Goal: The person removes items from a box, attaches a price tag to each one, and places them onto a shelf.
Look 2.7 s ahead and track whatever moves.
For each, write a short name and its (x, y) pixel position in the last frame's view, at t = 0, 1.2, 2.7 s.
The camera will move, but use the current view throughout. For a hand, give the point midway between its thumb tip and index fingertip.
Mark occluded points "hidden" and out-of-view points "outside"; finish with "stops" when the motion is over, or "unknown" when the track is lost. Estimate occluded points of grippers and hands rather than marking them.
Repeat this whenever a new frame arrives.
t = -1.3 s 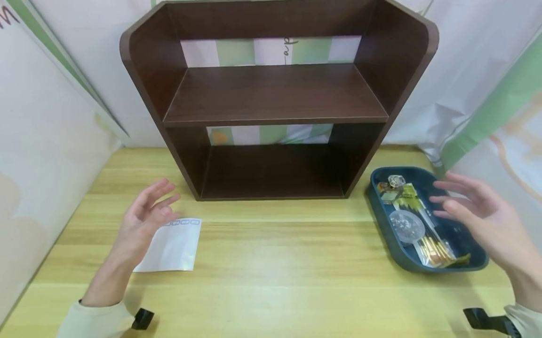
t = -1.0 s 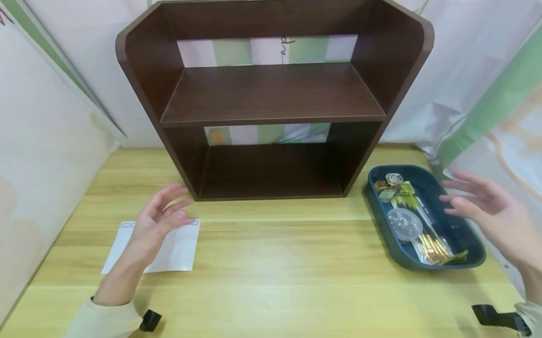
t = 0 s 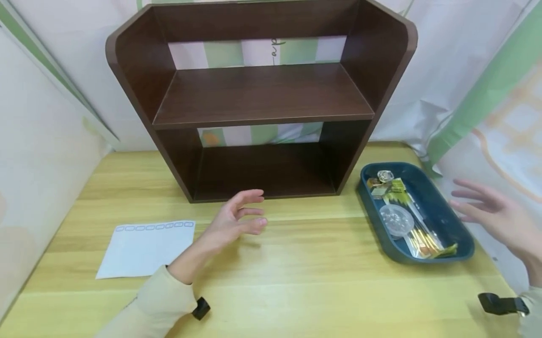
left hand: (276, 206) (361, 215) (429, 217)
right hand: (465, 193) (458, 205) (458, 205)

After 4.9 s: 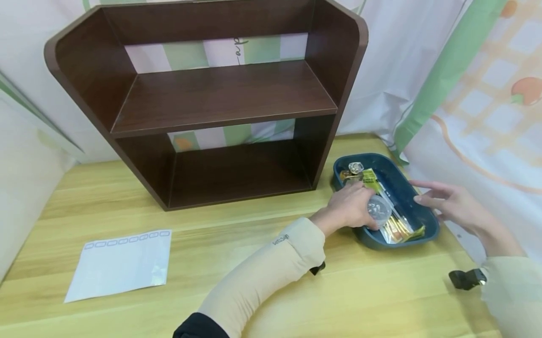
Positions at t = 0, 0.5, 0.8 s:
left hand: (390, 211) (397, 205) (399, 201)

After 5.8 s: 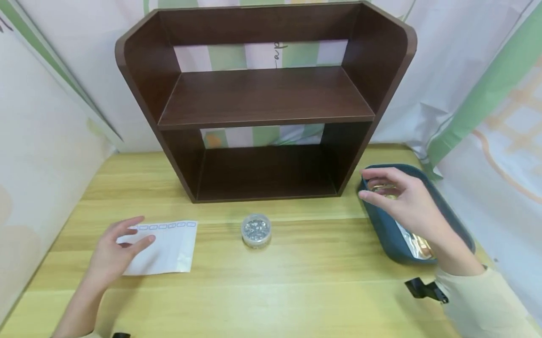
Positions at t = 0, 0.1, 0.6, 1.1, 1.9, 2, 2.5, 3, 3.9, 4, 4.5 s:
white sheet of price labels: (156, 248) (156, 248) (156, 248) (151, 249) (146, 249) (145, 249) (144, 258) (161, 256) (170, 254) stops
small blue-bordered price sticker: (123, 228) (123, 228) (123, 228) (122, 229) (123, 227) (123, 226) (134, 217) (153, 208) (164, 203) stops
left hand: (161, 227) (154, 229) (134, 236) (132, 236) (131, 237) (130, 236) (139, 222) (159, 216) (171, 209) stops
right hand: (373, 185) (361, 185) (315, 183) (269, 191) (226, 201) (222, 202) (200, 205) (185, 201) (181, 199) stops

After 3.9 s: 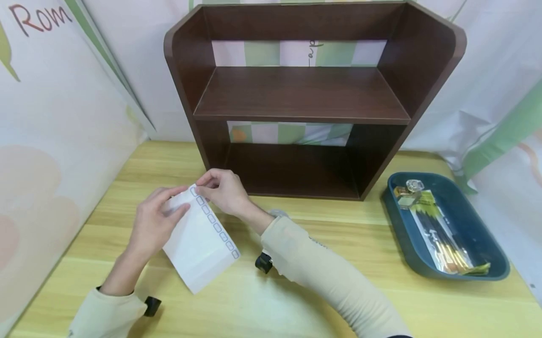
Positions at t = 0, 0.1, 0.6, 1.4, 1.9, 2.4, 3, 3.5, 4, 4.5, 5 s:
white sheet of price labels: (197, 238) (197, 238) (196, 235) (197, 235) (198, 236) (199, 237) (200, 236) (198, 238) (197, 239) (193, 238) (178, 241)
small blue-bordered price sticker: (194, 191) (194, 190) (192, 188) (194, 190) (193, 190) (194, 191) (196, 190) (193, 191) (193, 190) (198, 189) (216, 191)
left hand: (198, 197) (198, 196) (197, 194) (199, 194) (199, 194) (200, 194) (200, 194) (197, 195) (198, 195) (191, 196) (170, 201)
right hand: (208, 189) (207, 189) (204, 189) (203, 188) (201, 192) (203, 190) (206, 188) (203, 190) (204, 191) (213, 189) (230, 190)

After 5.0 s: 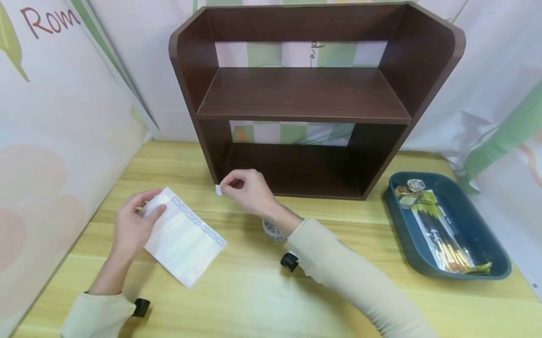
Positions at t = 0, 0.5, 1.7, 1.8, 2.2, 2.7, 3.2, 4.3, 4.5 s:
small clear round jar of metal tacks: (274, 228) (274, 228) (274, 228) (274, 228) (274, 228) (274, 228) (274, 228) (292, 222) (292, 223)
white sheet of price labels: (181, 238) (170, 237) stops
small blue-bordered price sticker: (218, 190) (254, 195) (278, 216) stops
left hand: (174, 199) (157, 205) (161, 211) (168, 209) (209, 210) (256, 215) (279, 218) (288, 221) (289, 222)
right hand: (233, 188) (267, 194) (291, 216) (291, 217) (290, 221) (289, 223) (315, 217) (486, 88) (500, 52)

